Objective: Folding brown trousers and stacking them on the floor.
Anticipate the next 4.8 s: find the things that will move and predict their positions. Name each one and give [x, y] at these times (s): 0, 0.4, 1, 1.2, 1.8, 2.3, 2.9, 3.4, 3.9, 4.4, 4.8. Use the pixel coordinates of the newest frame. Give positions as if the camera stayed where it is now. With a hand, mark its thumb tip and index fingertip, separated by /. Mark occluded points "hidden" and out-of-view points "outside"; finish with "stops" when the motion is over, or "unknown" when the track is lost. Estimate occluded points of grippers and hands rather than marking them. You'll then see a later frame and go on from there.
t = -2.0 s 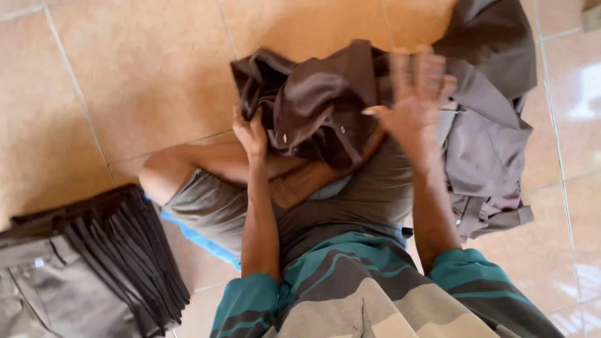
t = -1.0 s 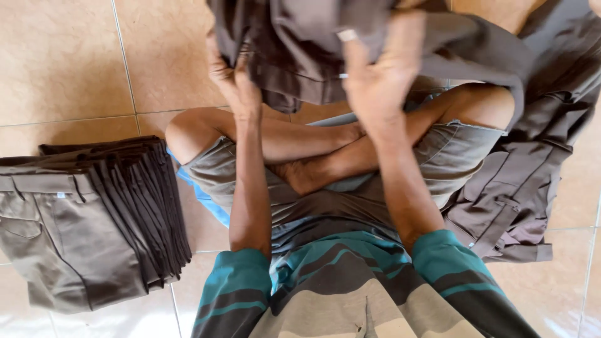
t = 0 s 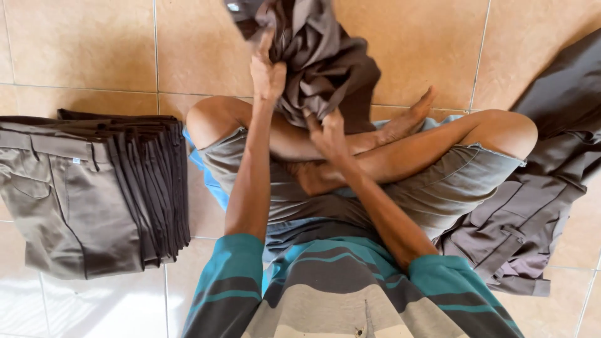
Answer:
brown trousers: [315, 64] [379, 76] [375, 69] [375, 72] [370, 75] [374, 71] [354, 60] [300, 59] [307, 64] [315, 70] [325, 81]
left hand: [277, 68]/[273, 27] [320, 40]/outside [328, 101]/[332, 71] [325, 94]/[333, 66] [331, 84]/[338, 61] [335, 83]/[343, 78] [356, 89]/[340, 50] [264, 85]/[257, 61] [276, 89]/[278, 60] [314, 85]/[307, 59] [324, 111]/[326, 101]
right hand: [306, 110]/[310, 97] [284, 197]/[271, 177] [374, 62]/[395, 43] [375, 51]/[398, 45] [387, 44]/[399, 53] [403, 53]/[402, 57] [391, 83]/[405, 91] [351, 87]/[371, 69] [364, 104]/[379, 90] [368, 69]/[388, 52] [394, 80]/[391, 79]

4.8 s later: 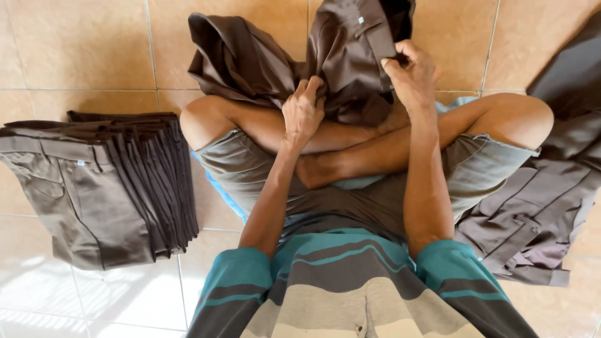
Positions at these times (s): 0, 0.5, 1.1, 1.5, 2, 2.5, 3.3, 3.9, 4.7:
brown trousers: [315, 66] [303, 64] [301, 72] [299, 82] [300, 83] [306, 82] [311, 71] [317, 66] [310, 64]
left hand: [317, 98]/[318, 88] [358, 119]/[345, 75] [326, 103]/[323, 86] [232, 70]/[231, 79] [249, 62]/[237, 54] [346, 99]/[350, 86] [353, 84]/[348, 68] [353, 97]/[361, 77] [342, 82]/[341, 65]
right hand: [388, 61]/[385, 60] [358, 112]/[352, 110] [358, 99]/[345, 88] [380, 97]/[399, 102] [385, 82]/[393, 86] [394, 131]/[404, 119] [369, 120]/[372, 71] [382, 98]/[373, 97] [365, 87]/[373, 73]

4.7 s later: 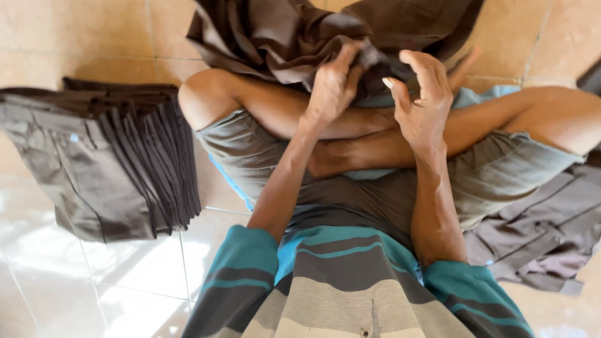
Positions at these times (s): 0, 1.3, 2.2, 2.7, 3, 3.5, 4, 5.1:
brown trousers: [329, 39] outside outside outside [386, 5] [360, 13] [371, 4] [329, 28]
left hand: [364, 63]/[364, 42] outside [204, 28]/[193, 20] [162, 38]/[148, 31] [187, 33]/[174, 28] [179, 35]/[169, 33] [170, 26]/[164, 22] [196, 13]/outside
right hand: [392, 73]/[403, 57] outside [482, 20]/[494, 12] [482, 38]/[484, 29] [446, 32]/[453, 4] [394, 43]/[391, 48] [428, 41]/[408, 27] [407, 63]/[411, 44]

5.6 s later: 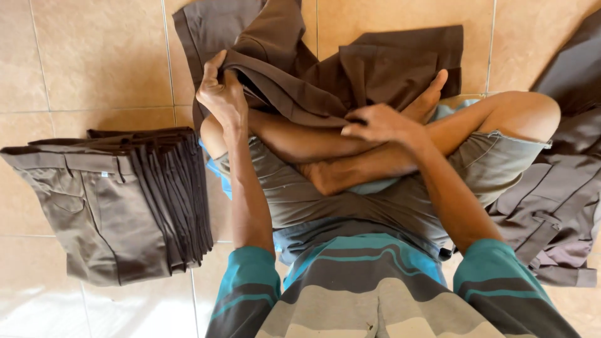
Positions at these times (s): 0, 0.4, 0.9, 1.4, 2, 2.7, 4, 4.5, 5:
brown trousers: [310, 80] [310, 84] [310, 88] [312, 82] [319, 79] [318, 48] [308, 39] [306, 39] [300, 43]
left hand: [224, 77]/[225, 55] [220, 97]/[219, 77] [223, 93]/[221, 79] [220, 96]/[218, 79] [211, 88]/[210, 71] [191, 106]/[193, 95] [271, 92]/[262, 68] [263, 79]/[266, 79] [265, 92]/[264, 76]
right hand: [347, 125]/[347, 116] [430, 73]/[406, 68] [371, 105]/[374, 92] [391, 76]/[383, 61] [404, 116]/[408, 105] [390, 86]/[395, 79] [396, 46]/[414, 29] [417, 40]/[420, 30] [400, 88]/[408, 81]

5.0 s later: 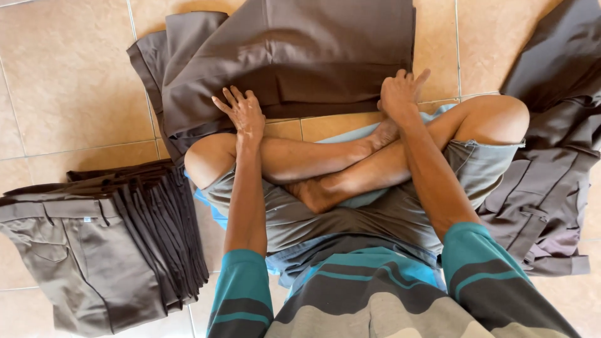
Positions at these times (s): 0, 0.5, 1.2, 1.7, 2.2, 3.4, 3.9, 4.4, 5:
brown trousers: [282, 64] [285, 63] [285, 63] [292, 62] [286, 64] [285, 65] [287, 62] [289, 65] [296, 70]
left hand: [252, 114]/[249, 98] [257, 112]/[258, 102] [267, 117]/[262, 105] [269, 116]/[265, 103] [263, 108]/[272, 106] [274, 114]/[278, 111] [287, 110]/[281, 105] [309, 108]/[316, 105] [315, 111]/[320, 107]
right hand: [384, 98]/[391, 90] [400, 61]/[421, 65] [414, 65]/[418, 58] [421, 47]/[426, 44] [418, 55]/[430, 56] [424, 66]/[435, 58] [438, 39]/[447, 34] [444, 33]/[451, 26] [444, 36]/[450, 31]

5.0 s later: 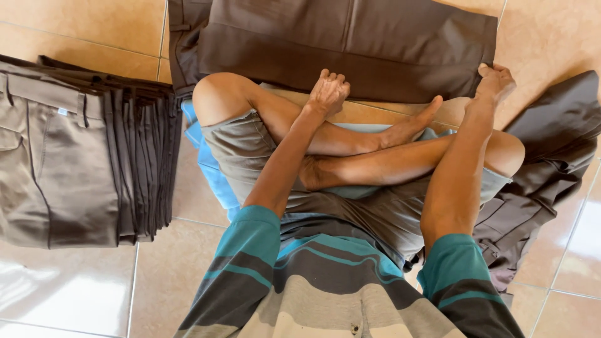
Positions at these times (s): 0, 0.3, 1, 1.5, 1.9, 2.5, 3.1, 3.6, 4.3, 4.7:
brown trousers: [333, 47] [338, 47] [280, 43] [287, 43] [343, 35] [364, 32] [350, 33] [359, 31] [365, 32] [351, 30]
left hand: [336, 95]/[341, 93] [334, 94]/[343, 95] [346, 104]/[347, 103] [358, 111]/[355, 107] [366, 107]/[356, 99] [322, 83]/[306, 52] [294, 74]/[285, 41] [367, 99]/[378, 79] [371, 81]/[354, 64] [344, 65]/[339, 61]
right hand: [480, 67]/[487, 65] [486, 66]/[492, 63] [366, 2]/outside [375, 63]/[379, 66] [497, 59]/[537, 48] [395, 88]/[406, 75] [381, 90]/[385, 74] [378, 95]/[383, 69] [405, 68]/[410, 57] [399, 74]/[404, 69]

